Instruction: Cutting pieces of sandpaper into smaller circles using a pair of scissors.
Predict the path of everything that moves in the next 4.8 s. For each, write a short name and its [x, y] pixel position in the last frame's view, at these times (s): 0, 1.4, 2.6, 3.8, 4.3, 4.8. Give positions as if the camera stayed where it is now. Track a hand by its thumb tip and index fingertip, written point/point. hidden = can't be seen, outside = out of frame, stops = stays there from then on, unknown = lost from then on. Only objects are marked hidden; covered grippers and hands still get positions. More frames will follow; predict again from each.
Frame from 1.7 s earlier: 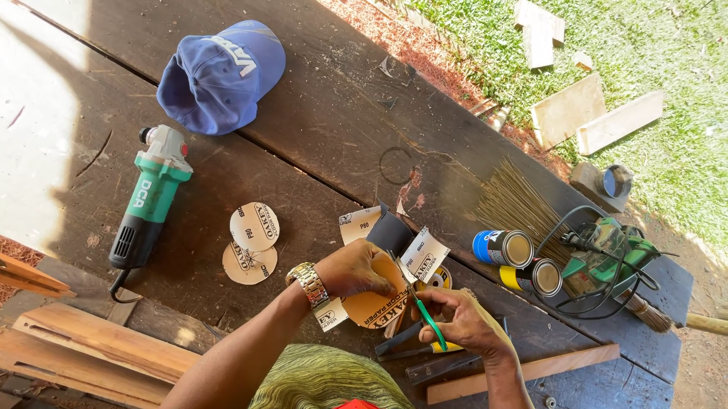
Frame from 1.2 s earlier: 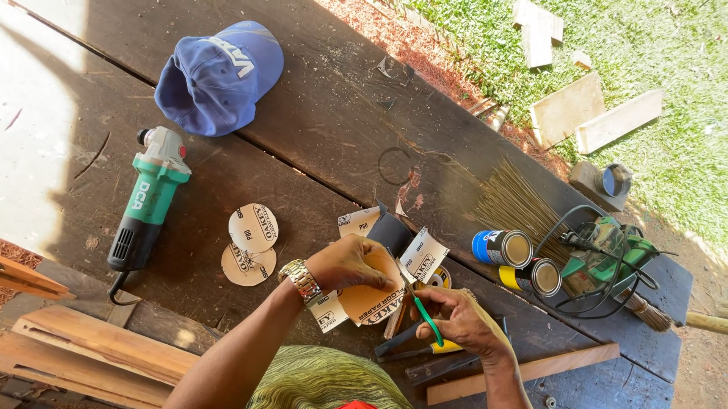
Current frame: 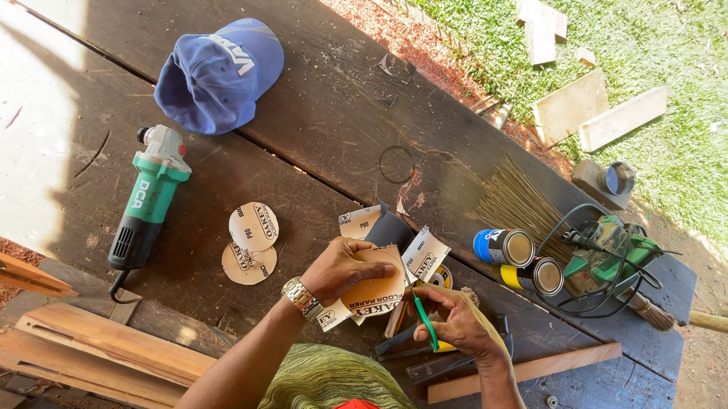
left hand: [391, 272]/[385, 267] [396, 272]/[389, 273] [391, 287]/[391, 282] [385, 260]/[383, 259] [390, 262]/[383, 262] [392, 270]/[384, 270]

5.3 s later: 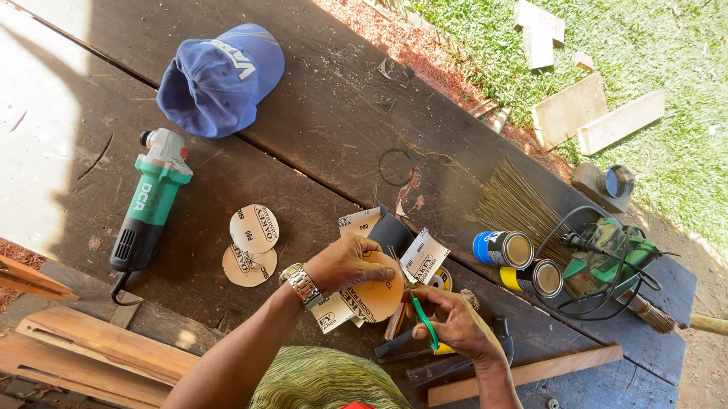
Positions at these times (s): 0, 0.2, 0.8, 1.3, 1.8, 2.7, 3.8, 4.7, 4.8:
green-handled scissors: [415, 304] [415, 304] [436, 297] [415, 297] [409, 305] [400, 308] stops
round-cut sandpaper piece: [372, 287] [370, 286] [266, 196] [234, 219] stops
square sandpaper piece trimmed to a circle: [333, 314] [333, 314] [333, 314] [333, 314] [333, 314] [373, 276] [367, 280] [362, 286] [361, 287]
left hand: [390, 273]/[386, 271] [390, 272]/[384, 270] [252, 193]/[255, 180] [241, 257]/[235, 256] [346, 277]/[334, 259] [378, 264]/[374, 255] [382, 265]/[371, 260] [385, 266]/[378, 262] [385, 266]/[378, 262]
right hand: [413, 332]/[405, 296] [410, 331]/[403, 298] [423, 319]/[423, 279] [409, 310]/[407, 283] [396, 319]/[404, 289] [389, 330]/[391, 287] [393, 330]/[391, 288] stops

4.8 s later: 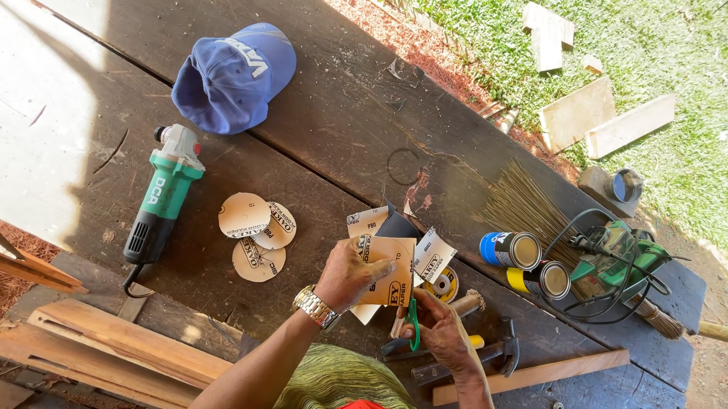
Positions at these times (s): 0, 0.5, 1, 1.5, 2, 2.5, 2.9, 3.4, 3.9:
square sandpaper piece trimmed to a circle: [386, 272] [383, 274] [380, 274] [381, 275] [380, 280] [378, 284] [377, 288] [377, 294] [374, 296]
left hand: [394, 264]/[387, 260] [395, 268]/[392, 264] [396, 265]/[389, 264] [399, 267]/[392, 263] [398, 271]/[392, 266] [396, 278]/[392, 271] [396, 282]/[384, 273] [398, 292]/[389, 285] [395, 296]/[385, 289]
right hand: [401, 326]/[400, 293] [407, 327]/[409, 292] [410, 329]/[413, 285] [411, 330]/[410, 290] [414, 329]/[412, 290] [415, 335]/[410, 294] [418, 337]/[411, 298] [422, 345]/[418, 300] [423, 341]/[416, 301]

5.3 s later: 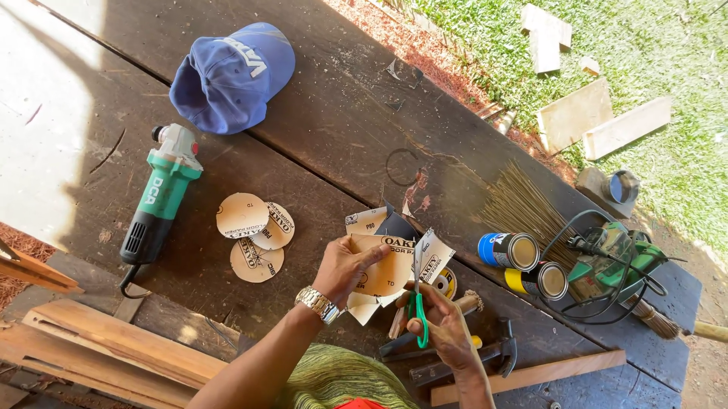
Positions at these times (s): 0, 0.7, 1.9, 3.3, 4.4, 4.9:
green-handled scissors: [416, 301] [416, 300] [418, 302] [421, 305] [423, 298] [416, 286]
square sandpaper piece trimmed to a circle: [382, 266] [383, 267] [382, 272] [379, 281] [379, 290] [385, 264]
left hand: [386, 247]/[381, 244] [390, 250]/[386, 250] [391, 256]/[385, 253] [394, 269]/[385, 267] [384, 284]/[384, 275] [388, 257]/[381, 235]
right hand: [410, 322]/[406, 284] [407, 323]/[406, 288] [412, 329]/[411, 291] [418, 331]/[413, 295] [415, 321]/[412, 288] [399, 301]/[409, 272]

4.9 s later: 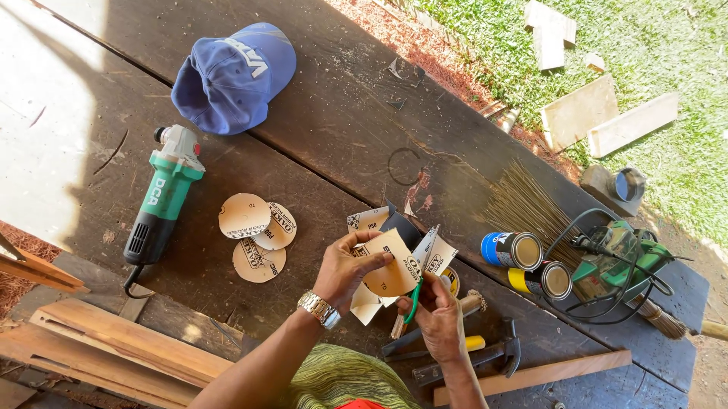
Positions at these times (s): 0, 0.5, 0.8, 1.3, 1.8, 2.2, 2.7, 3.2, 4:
green-handled scissors: [417, 286] [420, 297] [416, 297] [413, 299] [414, 299] [414, 299] [416, 301] stops
square sandpaper piece trimmed to a circle: [387, 264] [382, 252] [388, 264] [386, 268] [387, 269] [385, 270] [383, 272] [382, 273] [378, 279]
left hand: [390, 257]/[382, 235] [386, 246]/[383, 234] [394, 254]/[388, 240] [394, 255]/[387, 244] [393, 256]/[387, 244] [395, 260]/[387, 242] [396, 266]/[388, 248] [397, 267]/[390, 249] [396, 270]/[393, 259]
right hand: [400, 301]/[411, 272] [410, 318]/[409, 278] [409, 320]/[407, 282] [403, 322]/[403, 286] [404, 324]/[404, 287] [404, 324]/[403, 288] [409, 331]/[406, 292] [412, 335]/[407, 294] [413, 336]/[407, 295]

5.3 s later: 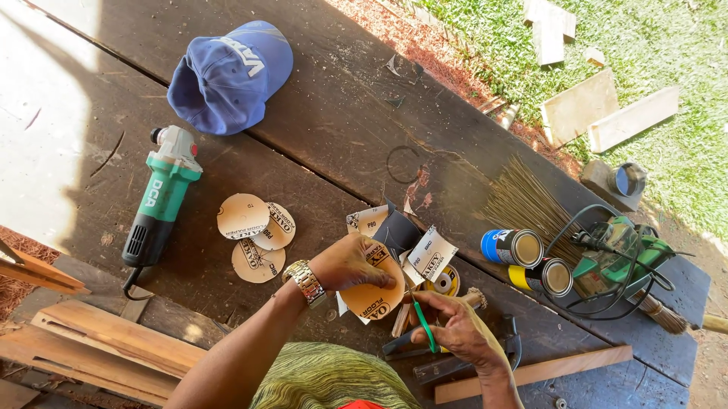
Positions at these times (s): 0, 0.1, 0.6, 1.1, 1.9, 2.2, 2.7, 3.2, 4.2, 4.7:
green-handled scissors: [416, 306] [415, 304] [410, 290] [412, 303] [410, 304] [413, 303] [414, 303] [415, 302] [418, 303] [421, 303]
square sandpaper piece trimmed to a circle: [372, 285] [371, 284] [378, 274] [384, 269] [382, 266] [382, 267] [383, 269] [382, 270] [380, 276] [380, 280]
left hand: [390, 285]/[388, 272] [388, 284]/[386, 271] [389, 263]/[381, 246] [392, 252]/[386, 241] [392, 247]/[385, 245] [392, 247]/[384, 246] [393, 249]/[387, 247] [396, 251]/[391, 245] [398, 262]/[395, 254] [400, 267]/[392, 261]
right hand: [414, 336]/[406, 300] [412, 335]/[404, 301] [396, 310]/[402, 271] [403, 324]/[402, 281] [404, 324]/[399, 287] [400, 329]/[399, 290] [403, 329]/[402, 289] [407, 332]/[406, 289] [410, 332]/[410, 286] [416, 334]/[410, 291]

